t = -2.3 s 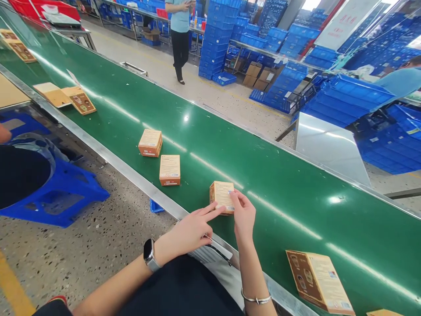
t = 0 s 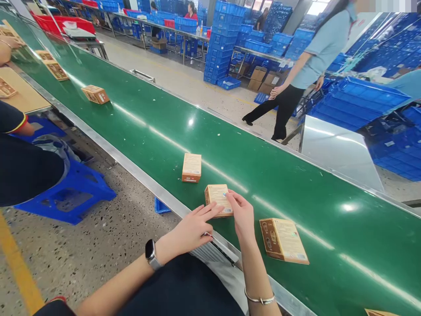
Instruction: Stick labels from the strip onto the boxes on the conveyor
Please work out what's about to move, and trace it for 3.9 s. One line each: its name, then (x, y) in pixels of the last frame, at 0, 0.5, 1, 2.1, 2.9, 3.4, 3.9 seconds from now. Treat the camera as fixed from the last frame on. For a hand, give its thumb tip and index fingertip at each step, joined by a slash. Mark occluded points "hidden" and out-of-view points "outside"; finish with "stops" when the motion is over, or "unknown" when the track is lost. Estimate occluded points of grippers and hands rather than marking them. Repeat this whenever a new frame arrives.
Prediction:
white label backing strip: (222, 248) (228, 257) (231, 245) (228, 243) (235, 246) (240, 256) (247, 261)
small shiny label: (225, 194) (258, 215) (318, 253) stops
small shiny label: hidden hidden hidden (241, 201) (250, 200) hidden hidden
left hand: (210, 239)/(208, 241) (219, 246)/(217, 252) (224, 240)/(223, 243) (216, 233)/(213, 236) (225, 236)/(219, 238) (233, 245)/(227, 247) (240, 252)/(232, 253)
right hand: (227, 193)/(224, 195) (233, 199)/(240, 201) (239, 231)/(236, 226) (247, 202)/(242, 202) (253, 200)/(247, 198) (257, 205)/(256, 209) (280, 210)/(282, 216)

